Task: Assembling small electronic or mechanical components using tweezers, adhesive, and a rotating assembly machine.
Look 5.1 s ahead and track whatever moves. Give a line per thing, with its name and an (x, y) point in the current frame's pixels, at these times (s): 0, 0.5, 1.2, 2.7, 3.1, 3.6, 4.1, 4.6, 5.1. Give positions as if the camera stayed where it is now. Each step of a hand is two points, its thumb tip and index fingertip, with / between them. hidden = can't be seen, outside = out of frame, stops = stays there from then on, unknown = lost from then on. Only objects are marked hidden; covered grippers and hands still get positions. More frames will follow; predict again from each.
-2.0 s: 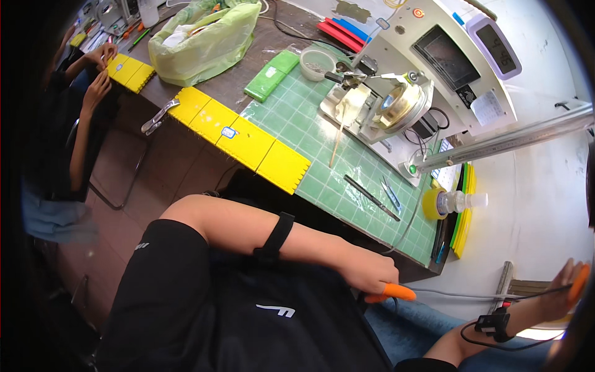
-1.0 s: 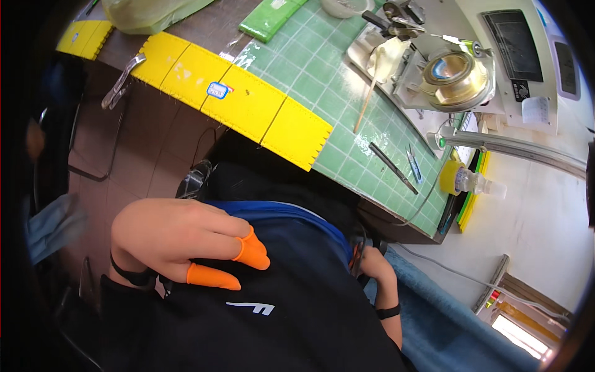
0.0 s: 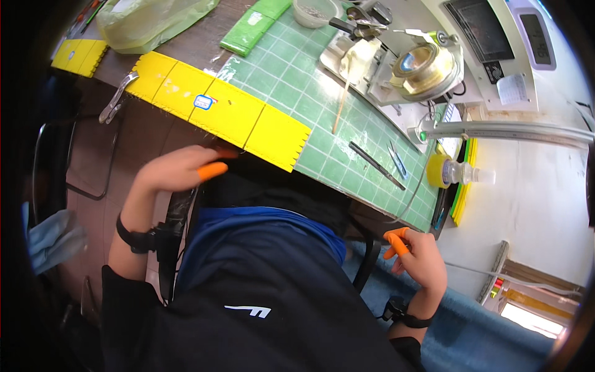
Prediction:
left hand: (218, 168)/(222, 155) (109, 227)/(103, 221) (168, 339)/(168, 149) (324, 3)/outside (316, 4)/(322, 1) (320, 2)/outside outside (299, 6)/(313, 7) (312, 5)/(319, 1)
right hand: (394, 245)/(390, 243) (397, 241)/(393, 225) (462, 284)/(455, 266) (331, 128)/(328, 105) (343, 126)/(345, 112) (344, 129)/(346, 117) (341, 130)/(339, 115) (340, 126)/(339, 114) (342, 132)/(341, 121)

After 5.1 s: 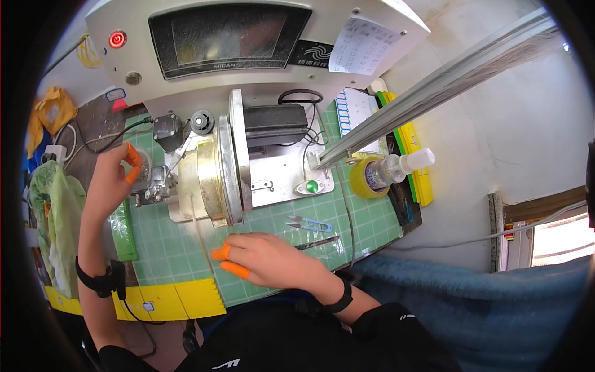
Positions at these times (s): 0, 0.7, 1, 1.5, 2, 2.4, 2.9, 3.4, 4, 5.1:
tiny metal component: hidden hidden hidden hidden hidden hidden hidden hidden (158, 298) (159, 178)
left hand: (132, 170)/(132, 162) (128, 168)/(127, 156) (123, 166)/(123, 162) (126, 166)/(124, 158) (129, 168)/(132, 164) (105, 181)/(104, 163) (165, 293)/(147, 270) (142, 304)/(122, 274) (175, 315)/(154, 304) (151, 186)/(151, 179)
right hand: (228, 267)/(223, 256) (246, 265)/(234, 255) (246, 264)/(235, 254) unknown

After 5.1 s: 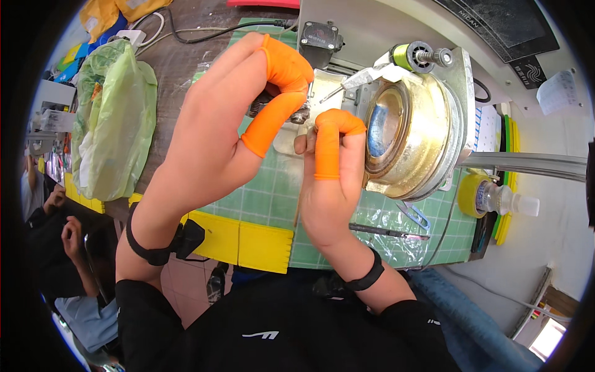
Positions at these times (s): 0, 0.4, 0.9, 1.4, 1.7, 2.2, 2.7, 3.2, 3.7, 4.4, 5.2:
left hand: (288, 99)/(294, 89) (287, 97)/(294, 86) (285, 115)/(288, 90) (274, 128)/(288, 119) (273, 127)/(287, 116) (272, 123)/(279, 113) (237, 148)/(237, 136) (245, 150)/(241, 144) (316, 276)/(320, 269) (387, 307)/(399, 297) (254, 165)/(268, 116)
right hand: (323, 130)/(321, 116) (315, 121)/(319, 106) (313, 116)/(323, 106) (305, 117)/(320, 109) (309, 117)/(319, 109) (335, 114)/(321, 97) (349, 251)/(330, 258) (487, 213)/(492, 207) (531, 174)/(532, 172) (412, 305)/(416, 294) (410, 139)/(408, 125)

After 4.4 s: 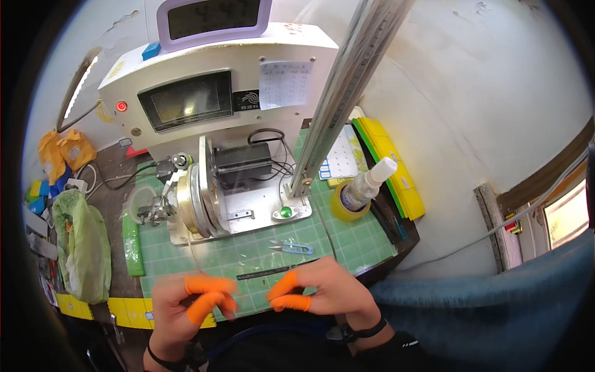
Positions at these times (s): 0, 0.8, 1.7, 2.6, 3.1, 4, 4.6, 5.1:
left hand: (228, 300)/(232, 290) (136, 236)/(129, 214) (126, 227)/(129, 209) (131, 226)/(129, 211) (142, 227)/(142, 215) (130, 224)/(133, 207) (158, 227)/(151, 216) (158, 230)/(152, 220)
right hand: (275, 303)/(274, 294) (230, 198)/(224, 191) (249, 199)/(247, 190) (252, 201)/(248, 190) (252, 204)/(249, 193) (315, 197)/(315, 191) (177, 298)/(168, 279) (177, 233)/(171, 223)

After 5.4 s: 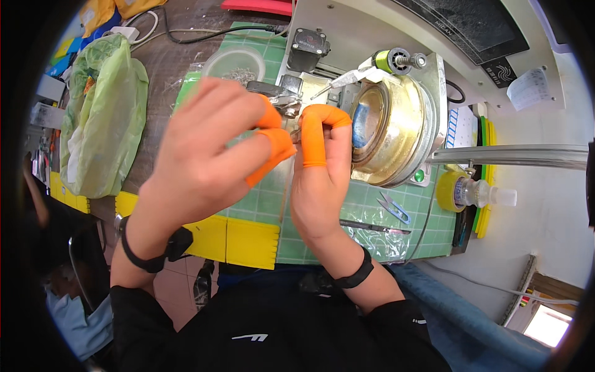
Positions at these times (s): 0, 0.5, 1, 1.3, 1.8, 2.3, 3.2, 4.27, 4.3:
thin wooden stick: (285, 193) (285, 193) (285, 193) (285, 193) (285, 193) (301, 191) (331, 186) (292, 207) (292, 207)
left hand: (263, 141)/(272, 130) (332, 46)/(360, 46) (269, 149)/(270, 138) (257, 241)/(257, 230) (302, 87)/(314, 74) (278, 204)/(280, 198) (280, 191)/(279, 184) (270, 209)/(269, 207) (266, 207)/(265, 203)
right hand: (311, 124)/(308, 111) (312, 91)/(311, 79) (315, 120)/(309, 111) (305, 125)/(307, 113) (319, 75)/(319, 68) (300, 211)/(293, 196) (325, 223)/(325, 202) (402, 194)/(418, 167) (408, 196)/(423, 169)

